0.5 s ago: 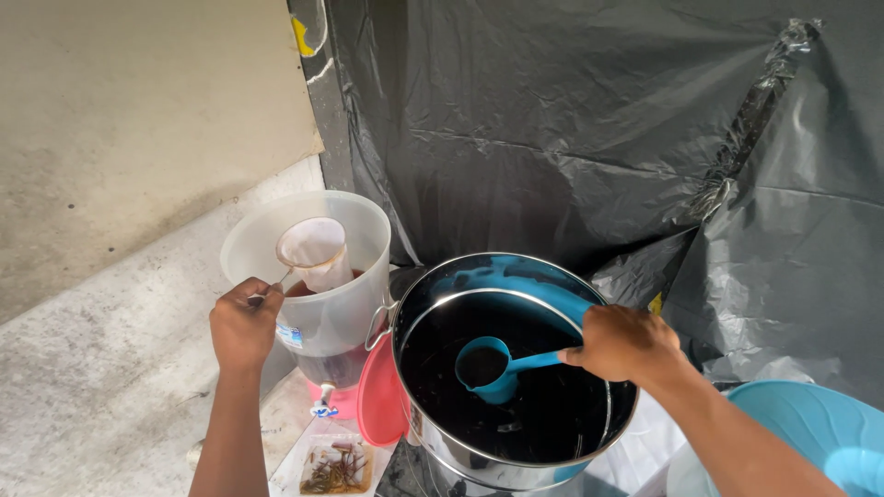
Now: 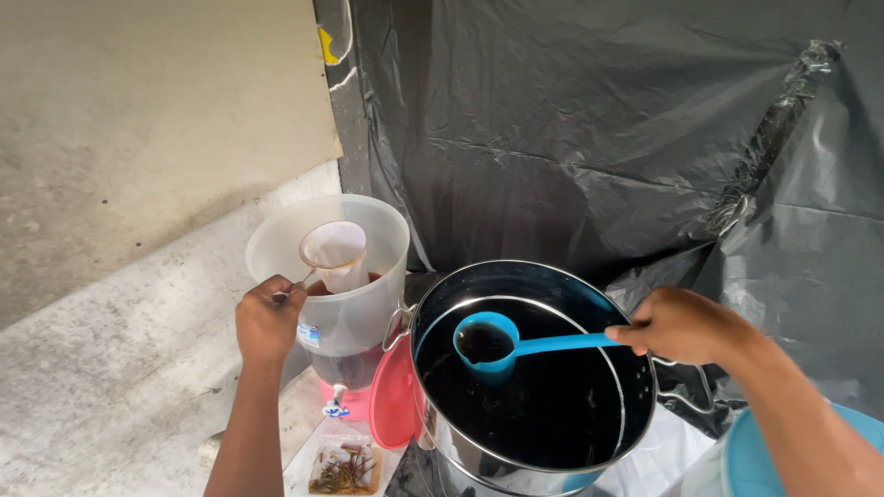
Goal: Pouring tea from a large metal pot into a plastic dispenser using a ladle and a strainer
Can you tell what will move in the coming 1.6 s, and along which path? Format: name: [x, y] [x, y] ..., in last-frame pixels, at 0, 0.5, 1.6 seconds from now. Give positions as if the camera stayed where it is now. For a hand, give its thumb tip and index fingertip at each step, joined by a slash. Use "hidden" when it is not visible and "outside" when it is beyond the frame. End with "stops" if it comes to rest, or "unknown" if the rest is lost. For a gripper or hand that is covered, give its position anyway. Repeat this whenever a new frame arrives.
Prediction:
blue plastic ladle: [508, 345] [521, 331] [433, 215]
left hand: [298, 288]/[295, 308] [296, 292]/[299, 303] [304, 290]/[311, 296]
right hand: [607, 331]/[647, 360] [641, 314]/[674, 349] [547, 193]/[565, 218]

